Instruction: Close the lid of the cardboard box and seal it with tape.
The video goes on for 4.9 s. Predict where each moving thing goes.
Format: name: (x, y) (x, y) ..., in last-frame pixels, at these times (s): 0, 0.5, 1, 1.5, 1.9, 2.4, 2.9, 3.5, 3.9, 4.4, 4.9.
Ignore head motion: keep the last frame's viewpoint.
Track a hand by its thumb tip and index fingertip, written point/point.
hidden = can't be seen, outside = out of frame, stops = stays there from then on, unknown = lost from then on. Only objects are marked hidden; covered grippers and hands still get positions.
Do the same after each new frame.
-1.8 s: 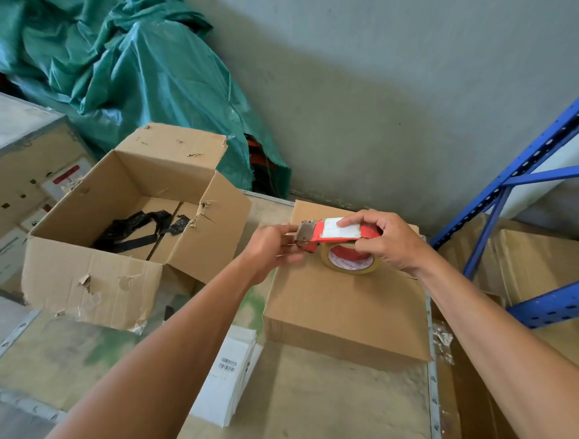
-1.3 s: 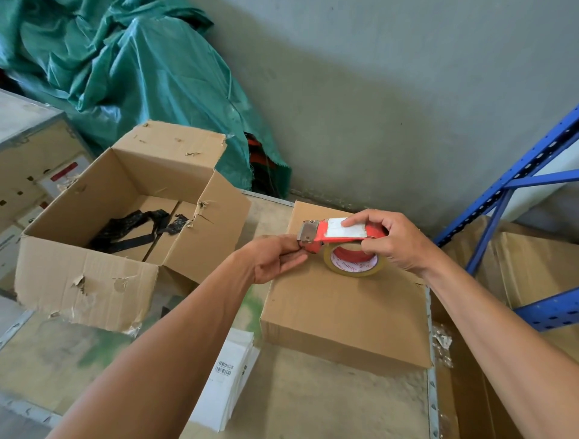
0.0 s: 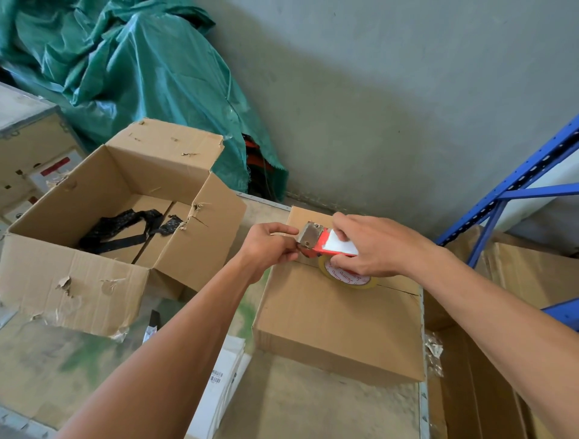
left hand: (292, 247)/(295, 237) (288, 248)/(298, 243) (286, 247)/(293, 241) (288, 243)/(293, 239) (280, 237)/(281, 232) (269, 242)/(269, 236) (269, 249)/(268, 238) (267, 249)/(260, 237) (269, 251)/(255, 237) (276, 252)/(276, 252) (266, 256)/(271, 249)
right hand: (332, 258)/(342, 237) (333, 261)/(310, 229) (329, 257)/(308, 228) (333, 257)/(309, 229) (328, 255)/(305, 229) (326, 259)/(301, 232) (340, 262)/(312, 237) (336, 263)/(309, 239) stops

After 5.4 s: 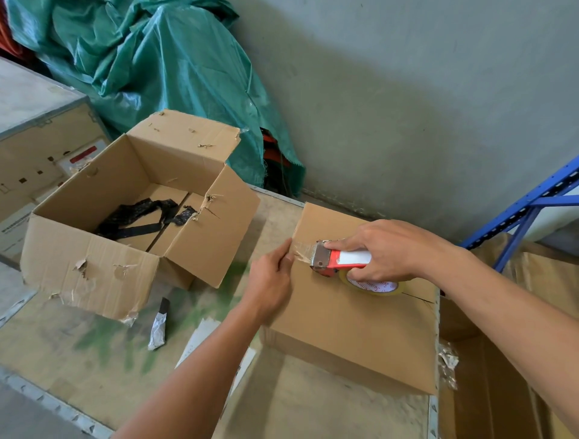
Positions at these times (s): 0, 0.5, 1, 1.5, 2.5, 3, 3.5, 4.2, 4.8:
red tape dispenser with tape roll: (354, 266) (356, 269) (356, 268) (362, 270) (377, 278) (393, 279) (398, 290) (403, 284) (484, 335)
closed brown cardboard box: (351, 298) (352, 296) (353, 296) (356, 297) (360, 299) (363, 309) (365, 309) stops
left hand: (288, 250)/(292, 234) (287, 251)/(290, 236) (307, 261)/(300, 233) (315, 275)/(303, 237) (315, 274)/(307, 239) (318, 276)/(315, 243) (315, 276)/(312, 244) stops
right hand: (349, 267)/(318, 241) (350, 268)/(322, 242) (347, 266)/(321, 242) (356, 268)/(327, 244) (373, 272)/(333, 253) (389, 275)/(351, 252) (392, 287)/(355, 258) (400, 280)/(361, 253) (469, 331)/(430, 287)

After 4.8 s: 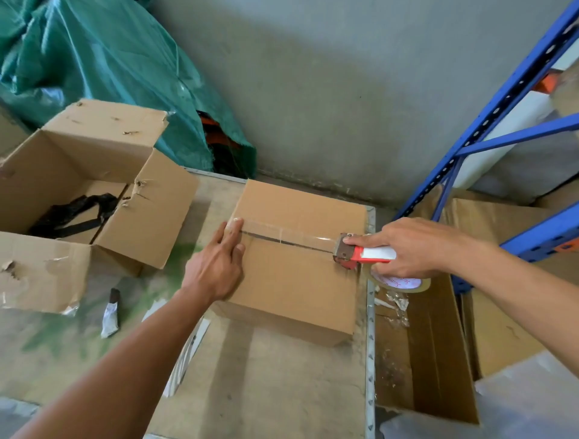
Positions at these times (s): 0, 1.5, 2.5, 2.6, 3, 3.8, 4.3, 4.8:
red tape dispenser with tape roll: (381, 262) (394, 267) (392, 266) (389, 262) (371, 252) (387, 250) (405, 255) (406, 256)
closed brown cardboard box: (291, 261) (301, 266) (300, 267) (296, 264) (281, 257) stops
left hand: (241, 240)/(238, 215) (267, 229)/(261, 217) (292, 249)/(278, 217) (286, 246)/(272, 216) (285, 240)/(278, 212) (321, 259)/(319, 230) (321, 260)/(320, 231) (347, 265)/(346, 238)
right hand: (370, 261)/(338, 231) (378, 265)/(350, 235) (377, 264)/(350, 232) (375, 260)/(348, 229) (359, 249)/(330, 223) (374, 250)/(343, 225) (389, 256)/(360, 228) (392, 255)/(360, 228)

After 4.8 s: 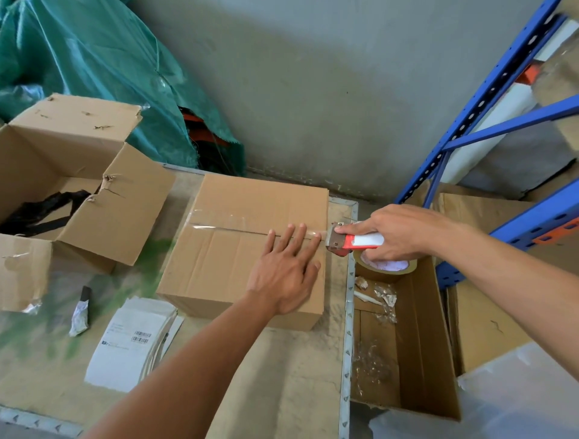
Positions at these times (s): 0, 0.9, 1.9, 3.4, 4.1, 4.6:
red tape dispenser with tape roll: (371, 247) (372, 251) (357, 334) (304, 401) stops
left hand: (317, 259)/(318, 231) (316, 260)/(318, 232) (303, 256)/(302, 223) (250, 267)/(238, 236) (213, 259)/(164, 251) (204, 250)/(191, 225)
right hand: (362, 247)/(330, 221) (350, 252)/(328, 236) (338, 316)/(341, 291) (333, 281)/(342, 258) (315, 225)/(323, 213) (308, 272)/(326, 241)

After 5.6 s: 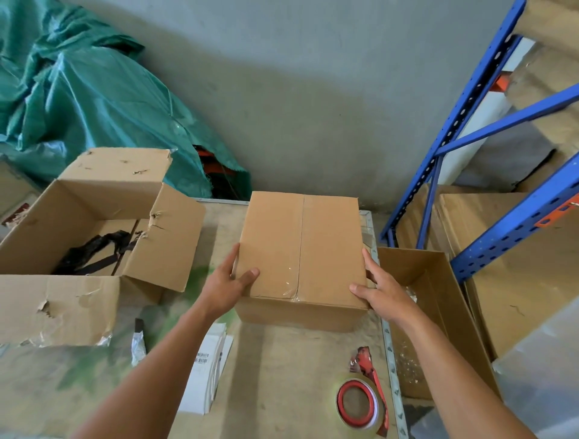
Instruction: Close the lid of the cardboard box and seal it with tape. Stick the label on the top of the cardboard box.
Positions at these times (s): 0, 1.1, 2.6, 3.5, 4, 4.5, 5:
closed brown cardboard box: (303, 258) (299, 261) (304, 256) (304, 256) (299, 262) (290, 274) (290, 274)
white shipping label: (199, 371) (199, 371) (191, 365) (228, 323) (301, 272) (290, 258) (258, 254)
left hand: (261, 268)/(238, 242) (239, 280)/(232, 257) (104, 296)/(104, 272) (143, 273)/(152, 249) (238, 279)/(235, 245) (246, 263)/(243, 253) (240, 222)/(247, 215)
right hand: (348, 284)/(364, 245) (342, 291)/(349, 260) (212, 344)/(213, 351) (248, 301)/(245, 305) (322, 252)/(319, 258) (312, 238)/(308, 241) (287, 229)/(285, 231)

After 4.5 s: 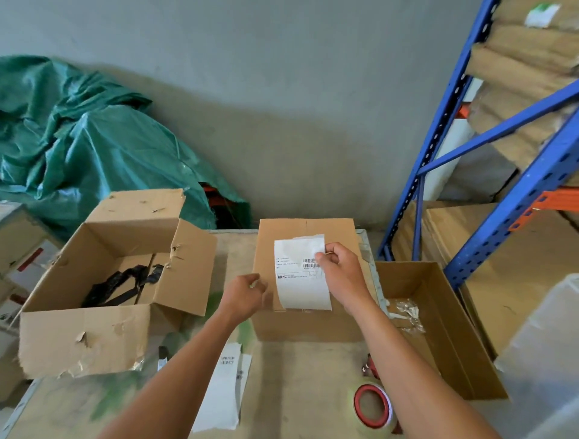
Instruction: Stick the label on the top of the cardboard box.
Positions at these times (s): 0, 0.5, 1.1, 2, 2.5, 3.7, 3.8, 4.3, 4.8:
white shipping label: (302, 272) (272, 270) (273, 230) (289, 226) (289, 219) (290, 231) (290, 232) (285, 231) (288, 223)
left hand: (263, 281)/(258, 274) (258, 245)/(264, 239) (264, 216)/(264, 221) (275, 236)/(280, 229) (276, 227)/(280, 201) (262, 223)/(261, 211) (260, 224)/(262, 212) (261, 218)/(265, 217) (250, 217)/(255, 211)
right hand: (319, 254)/(316, 257) (298, 247)/(296, 250) (291, 225)/(290, 230) (305, 220)/(300, 228) (294, 209)/(295, 209) (317, 217)/(317, 218) (318, 219)/(319, 220) (318, 219)/(318, 220) (334, 213)/(334, 214)

